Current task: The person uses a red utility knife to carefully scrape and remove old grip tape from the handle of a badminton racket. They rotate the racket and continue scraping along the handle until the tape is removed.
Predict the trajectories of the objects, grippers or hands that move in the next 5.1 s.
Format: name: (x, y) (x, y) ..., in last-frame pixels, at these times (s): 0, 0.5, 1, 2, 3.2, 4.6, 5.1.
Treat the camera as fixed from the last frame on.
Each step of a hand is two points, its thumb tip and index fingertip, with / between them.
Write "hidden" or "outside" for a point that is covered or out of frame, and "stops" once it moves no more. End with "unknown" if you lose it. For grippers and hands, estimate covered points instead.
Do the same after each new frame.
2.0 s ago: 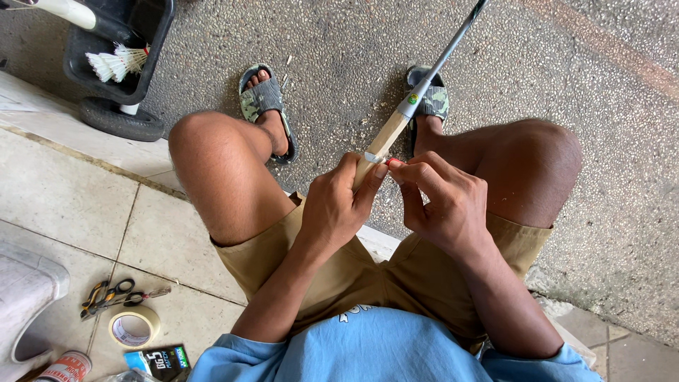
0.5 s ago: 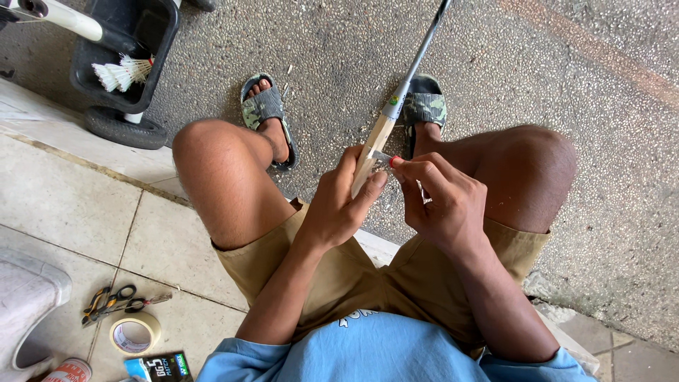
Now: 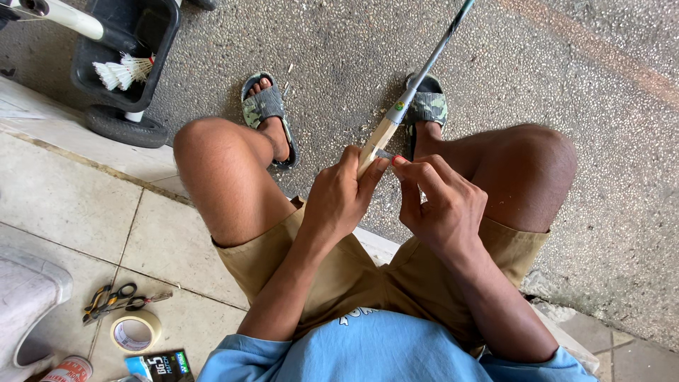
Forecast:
badminton racket with wooden handle: (400, 106) (406, 113) (403, 113) (394, 111) (398, 118) (400, 121) (398, 125)
left hand: (386, 163)/(368, 172) (386, 169)/(376, 173) (384, 167)/(373, 175) (379, 173)/(371, 158) (378, 166)/(364, 180) (383, 165)/(363, 187) (384, 159)/(354, 188)
right hand: (409, 164)/(399, 179) (399, 170)/(392, 179) (403, 164)/(393, 171) (407, 164)/(413, 133) (397, 171)/(386, 180) (403, 169)/(391, 177) (404, 167)/(389, 166)

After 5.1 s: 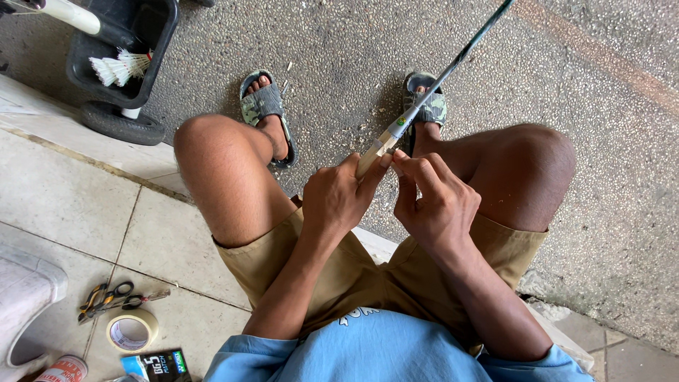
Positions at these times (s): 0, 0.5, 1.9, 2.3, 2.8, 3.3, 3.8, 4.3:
badminton racket with wooden handle: (402, 122) (399, 119) (404, 132) (412, 126) (451, 118) (466, 109) (476, 107) (479, 103)
red utility knife: (395, 155) (394, 154) (416, 165) (467, 154) (483, 137) (495, 131) (498, 129) (500, 126)
left hand: (387, 156)/(357, 185) (389, 158)/(379, 164) (386, 165)/(375, 177) (382, 170)/(403, 167) (407, 199)/(423, 164) (407, 218)/(418, 168) (417, 208)/(422, 151) (417, 235)/(423, 155)
right hand: (408, 164)/(394, 163) (405, 160)/(396, 165) (395, 159)/(396, 151) (425, 137)/(425, 156) (450, 121)/(440, 106) (472, 115)/(457, 94) (474, 114)/(463, 82) (482, 111)/(469, 80)

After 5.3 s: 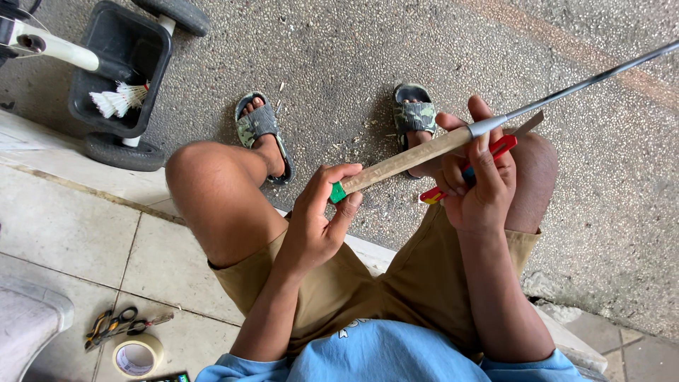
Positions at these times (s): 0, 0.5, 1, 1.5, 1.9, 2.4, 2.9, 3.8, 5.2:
badminton racket with wooden handle: (483, 126) (471, 124) (476, 139) (486, 166) (491, 168) (491, 168) (488, 170) (485, 168) (481, 168)
red utility knife: (492, 152) (486, 148) (486, 164) (452, 248) (419, 252) (415, 261) (415, 258) stops
left hand: (357, 198)/(358, 170) (360, 203)/(358, 174) (384, 231)/(393, 193) (395, 246)/(406, 207) (401, 247)/(411, 210) (399, 250)/(411, 214) stops
right hand: (477, 141)/(471, 103) (469, 131)/(459, 107) (469, 147)/(463, 127) (449, 254)/(445, 243) (411, 262)/(420, 244) (410, 268)/(408, 258) (412, 263)/(413, 260) (413, 256)/(413, 258) (411, 253)/(410, 254)

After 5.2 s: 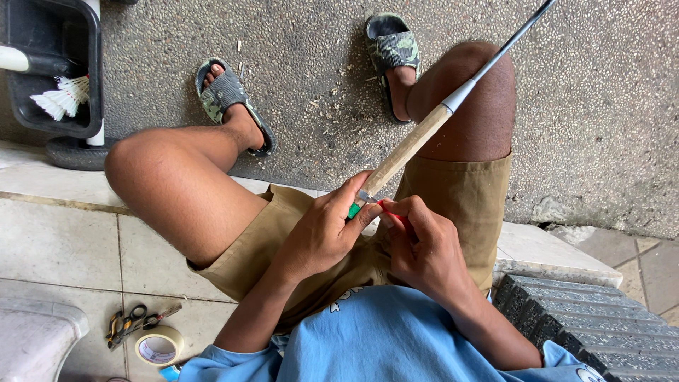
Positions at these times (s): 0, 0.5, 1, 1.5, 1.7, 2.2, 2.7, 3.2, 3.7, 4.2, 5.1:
badminton racket with wooden handle: (455, 99) (456, 98) (453, 99) (452, 97) (452, 98) (448, 99) (449, 97) (446, 99) (446, 98) (443, 98) (429, 101)
red utility knife: (392, 215) (393, 214) (391, 208) (393, 209) (393, 207) (397, 211) (392, 211) (392, 208) (393, 207) (397, 206) (382, 197)
left hand: (375, 208)/(378, 172) (377, 208)/(376, 172) (377, 202)/(374, 169) (378, 200)/(373, 168) (378, 200)/(373, 168) (380, 197)/(370, 169) (373, 200)/(368, 173) (377, 196)/(372, 170) (377, 194)/(369, 172) (378, 189)/(363, 174) (349, 188)/(353, 169)
right hand: (385, 214)/(384, 215) (383, 214)/(385, 214) (382, 213)/(384, 213) (381, 210)/(385, 209) (382, 210)/(384, 210) (384, 208)/(386, 207) (378, 210)/(382, 209) (377, 207)/(381, 208) (379, 205)/(383, 206) (382, 199)/(386, 207) (375, 206)/(378, 187)

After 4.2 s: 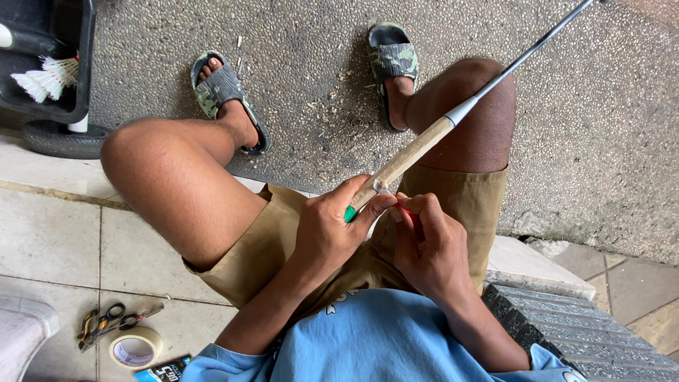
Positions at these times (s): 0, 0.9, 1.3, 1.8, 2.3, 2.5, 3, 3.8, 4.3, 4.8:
badminton racket with wooden handle: (460, 111) (447, 113) (446, 114) (445, 115) (443, 117) (444, 115) (443, 114) (439, 141) stops
red utility knife: (410, 213) (394, 204) (378, 198) (379, 196) (386, 192) (381, 192) (382, 190) (406, 202) (385, 209) (385, 203)
left hand: (390, 195)/(375, 180) (363, 193)/(365, 175) (361, 192)/(365, 170) (362, 192)/(364, 174) (371, 188)/(361, 175) (369, 186)/(363, 175) (371, 187)/(363, 178) (364, 199)/(357, 174) (372, 205)/(370, 182) (372, 201)/(366, 183)
right hand: (394, 205)/(399, 214) (386, 212)/(390, 194) (375, 203)/(377, 203) (378, 201)/(378, 207) (383, 195)/(383, 203) (377, 196)/(379, 203) (378, 195)/(379, 199) (402, 201)/(401, 193) (381, 213)/(381, 212) (384, 210)/(382, 216)

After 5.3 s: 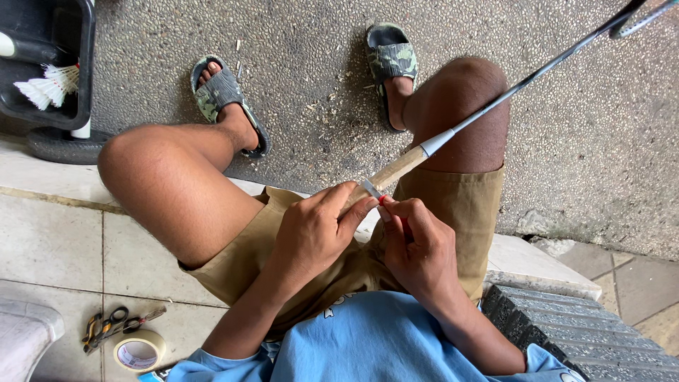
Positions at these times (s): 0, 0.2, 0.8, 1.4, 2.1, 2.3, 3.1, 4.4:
red utility knife: (385, 202) (383, 205) (384, 202) (423, 192) (381, 202) (383, 201) (380, 205) (408, 200)
right hand: (385, 209)/(384, 215) (380, 213)/(379, 216) (382, 210)/(382, 214) (420, 194)/(422, 175) (379, 209)/(378, 211) (382, 205)/(381, 210) (381, 211)/(378, 216) (398, 196)/(400, 196)

